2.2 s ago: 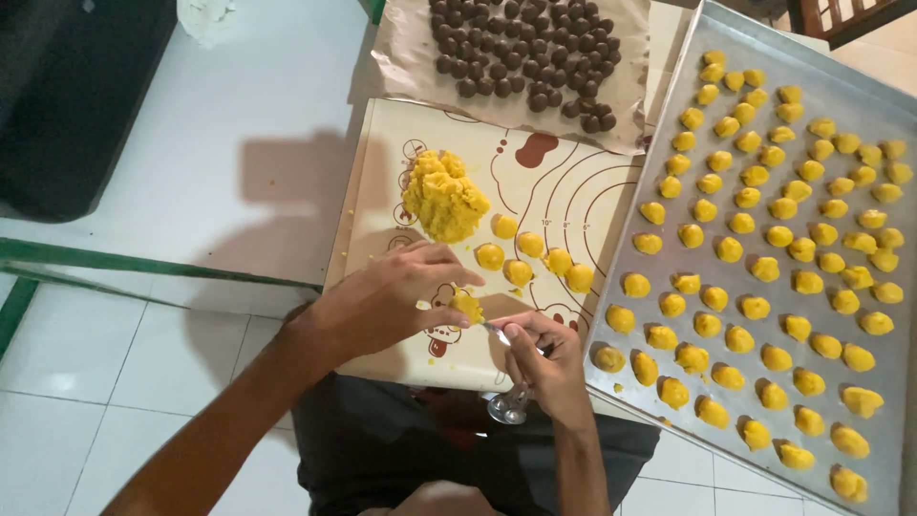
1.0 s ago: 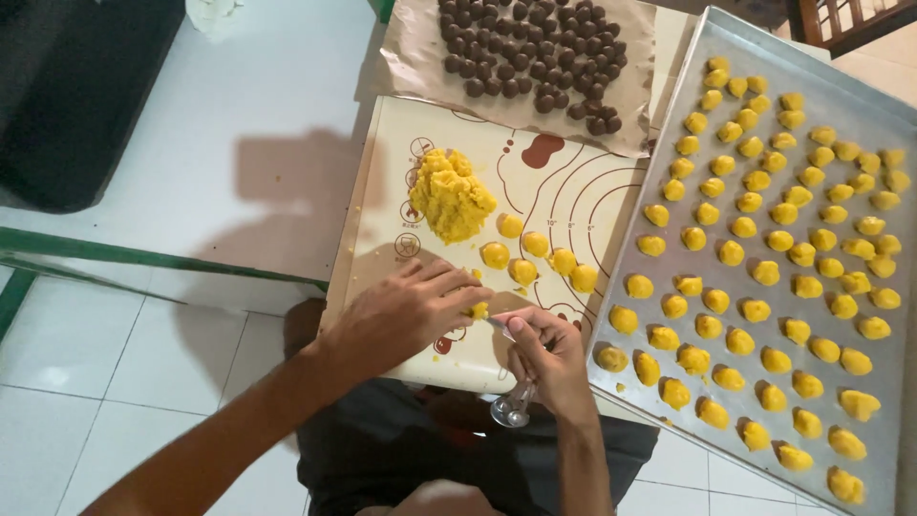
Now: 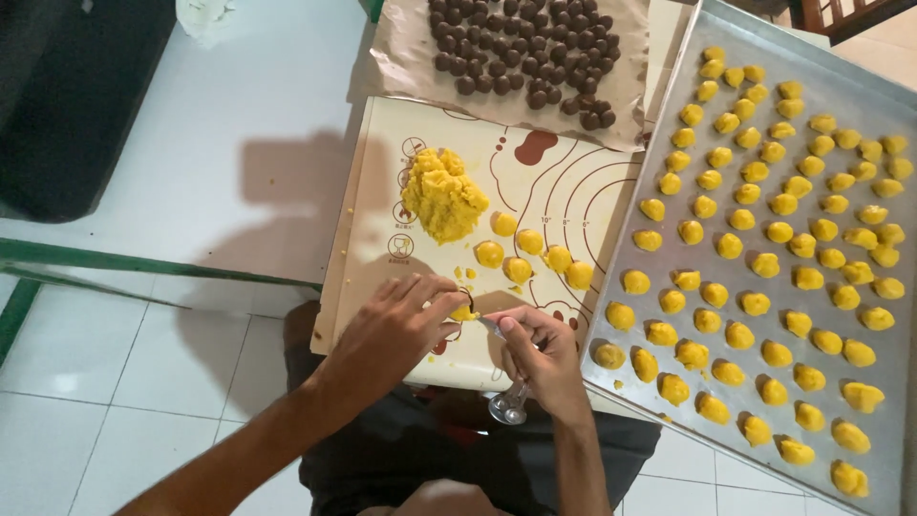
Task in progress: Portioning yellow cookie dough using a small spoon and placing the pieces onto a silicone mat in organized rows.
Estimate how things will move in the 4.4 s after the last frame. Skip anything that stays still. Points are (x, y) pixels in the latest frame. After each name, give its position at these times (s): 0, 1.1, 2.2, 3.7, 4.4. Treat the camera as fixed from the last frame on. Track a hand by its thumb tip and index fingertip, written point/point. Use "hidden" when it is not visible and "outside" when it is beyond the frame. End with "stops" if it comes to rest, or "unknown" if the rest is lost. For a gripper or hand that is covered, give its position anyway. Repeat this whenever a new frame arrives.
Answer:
metal measuring spoon set: (506, 344) (596, 408) (585, 406) (553, 397) (539, 381)
yellow dough piece: (461, 311) (555, 356) (540, 288) stops
left hand: (455, 327)/(464, 301) (536, 363)/(562, 338) (526, 304)/(528, 281) (476, 340)/(488, 302) (444, 264)/(439, 249)
right hand: (503, 320)/(486, 319) (597, 380)/(574, 376) (592, 388)/(567, 383) (561, 380)/(538, 379) (548, 363)/(524, 362)

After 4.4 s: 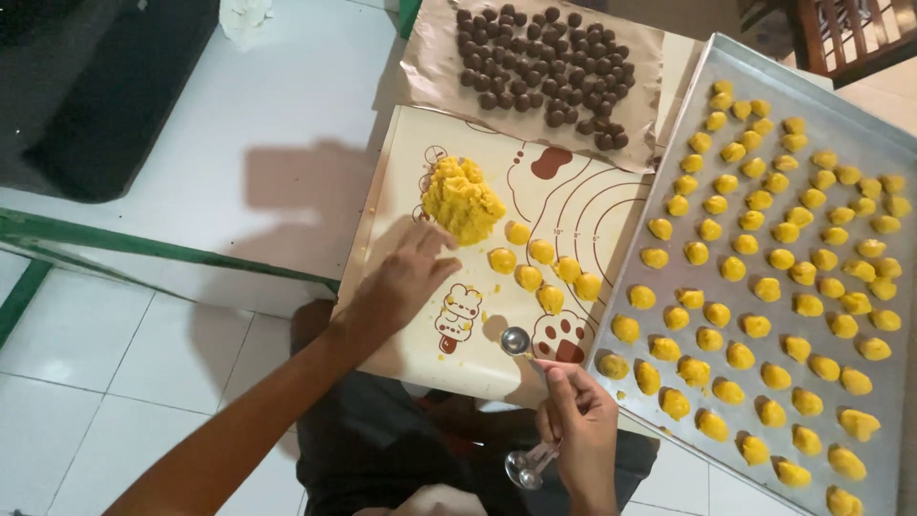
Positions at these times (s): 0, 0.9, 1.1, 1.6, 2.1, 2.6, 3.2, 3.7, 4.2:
metal measuring spoon set: (545, 384) (516, 332) (514, 329) (516, 322) stops
yellow dough piece: hidden hidden (431, 225) (434, 248) hidden hidden hidden hidden (494, 285)
left hand: (459, 266)/(455, 251) (448, 240)/(427, 208) (448, 238)/(432, 194) (442, 258)/(444, 225) (464, 288)/(470, 270) (463, 312)/(469, 283) (473, 291)/(483, 256) (488, 312)/(510, 271) (475, 297)/(495, 269)
right hand: (555, 367)/(531, 365) (525, 323)/(507, 321) (521, 319)/(503, 318) (524, 313)/(506, 310) (537, 309)/(517, 303) (529, 310)/(509, 305) stops

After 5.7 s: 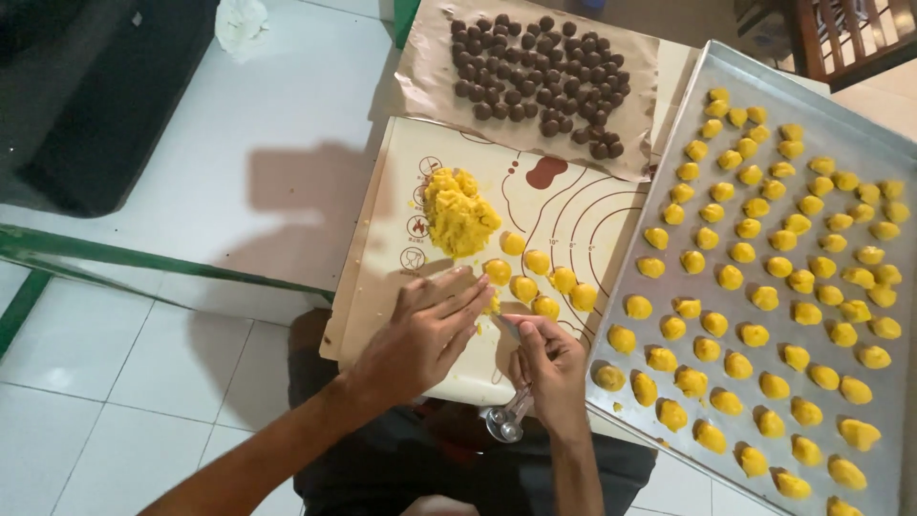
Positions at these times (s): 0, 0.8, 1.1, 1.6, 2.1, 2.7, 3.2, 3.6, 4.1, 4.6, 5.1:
left hand: (475, 329)/(494, 289) (497, 329)/(503, 316) (479, 328)/(496, 285) (477, 333)/(485, 279) (475, 320)/(480, 282) (475, 314)/(485, 286) (469, 314)/(476, 286) (447, 288)/(451, 273) (482, 313)/(497, 293) (500, 310)/(510, 281) (484, 306)/(494, 288)

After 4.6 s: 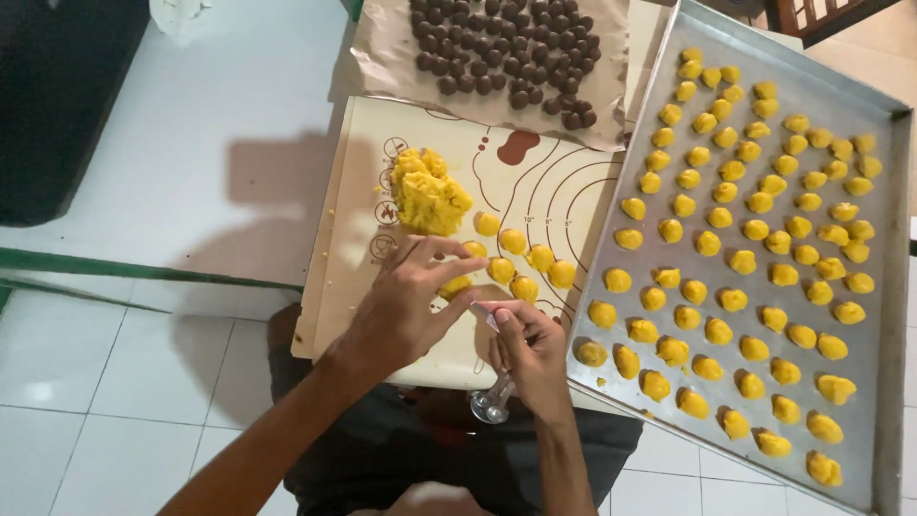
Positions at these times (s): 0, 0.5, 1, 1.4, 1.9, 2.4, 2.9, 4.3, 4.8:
metal measuring spoon set: (491, 322) (495, 325) (493, 325) (490, 333) (487, 332) (484, 334) (483, 336) (514, 347) (547, 388)
yellow dough piece: (454, 285) (458, 290) (456, 288) (448, 299) (445, 299) (444, 302) (447, 310) (467, 313) (520, 328)
left hand: (474, 295)/(482, 264) (455, 292)/(465, 272) (455, 306)/(457, 257) (457, 318)/(462, 290) (449, 316)/(452, 289) (444, 315)/(458, 290) (442, 319)/(458, 304) (465, 334)/(475, 296) (515, 340)/(529, 319)
right hand: (504, 311)/(483, 306) (505, 310)/(483, 304) (502, 312)/(479, 306) (493, 315)/(474, 315) (489, 316)/(468, 316) (491, 317)/(469, 317) (484, 320)/(465, 320) (524, 330)/(501, 325) (560, 371)/(533, 365)

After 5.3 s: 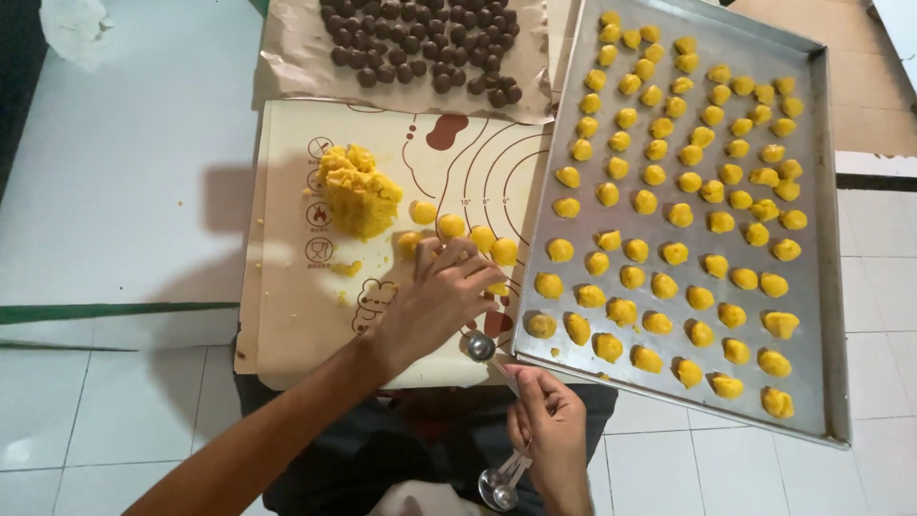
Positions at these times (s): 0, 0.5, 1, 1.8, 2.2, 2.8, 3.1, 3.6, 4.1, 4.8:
metal measuring spoon set: (513, 383) (511, 382) (476, 365) (469, 354) (421, 323) (420, 323) (418, 323) (423, 324) stops
yellow dough piece: hidden hidden hidden hidden hidden hidden hidden hidden (327, 128) (379, 289)
left hand: (497, 305)/(500, 283) (499, 306)/(500, 276) (385, 298)/(371, 269) (361, 246)/(364, 221) (339, 200)/(331, 162) (328, 177)/(334, 136) (313, 180)/(363, 158) (385, 155)/(353, 143) (340, 132)/(341, 125) (384, 302)/(390, 276)
right hand: (523, 370)/(499, 372) (521, 369)/(498, 369) (484, 355)/(463, 355) (476, 345)/(456, 344) (427, 317)/(407, 318) (427, 314)/(407, 315) (424, 314)/(405, 317) (428, 314)/(408, 316) (427, 312)/(407, 317) (430, 306)/(410, 310)

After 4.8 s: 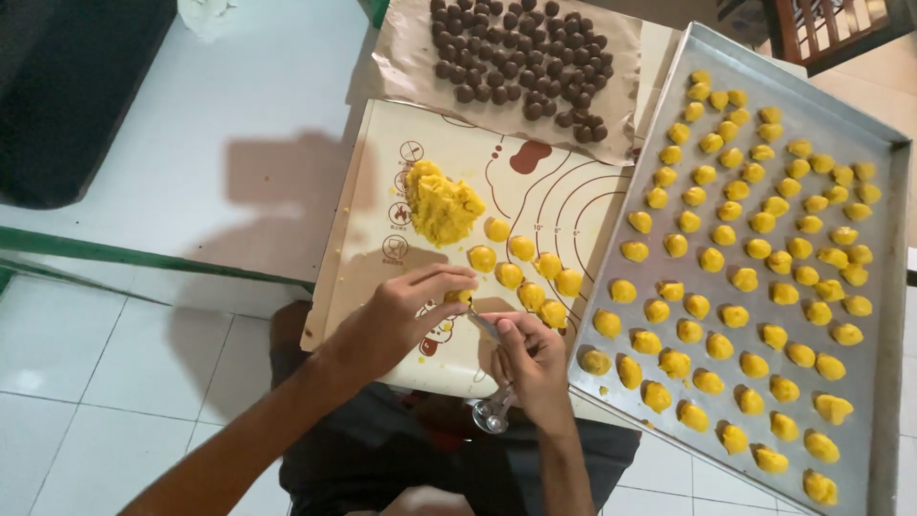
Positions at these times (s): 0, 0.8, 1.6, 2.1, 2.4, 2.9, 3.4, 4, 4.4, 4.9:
left hand: (465, 309)/(476, 286) (450, 307)/(478, 291) (449, 307)/(469, 263) (451, 327)/(469, 269) (447, 322)/(469, 265) (440, 314)/(480, 284) (474, 324)/(481, 292) (463, 310)/(471, 295) (461, 311)/(476, 288) (456, 297)/(466, 287)

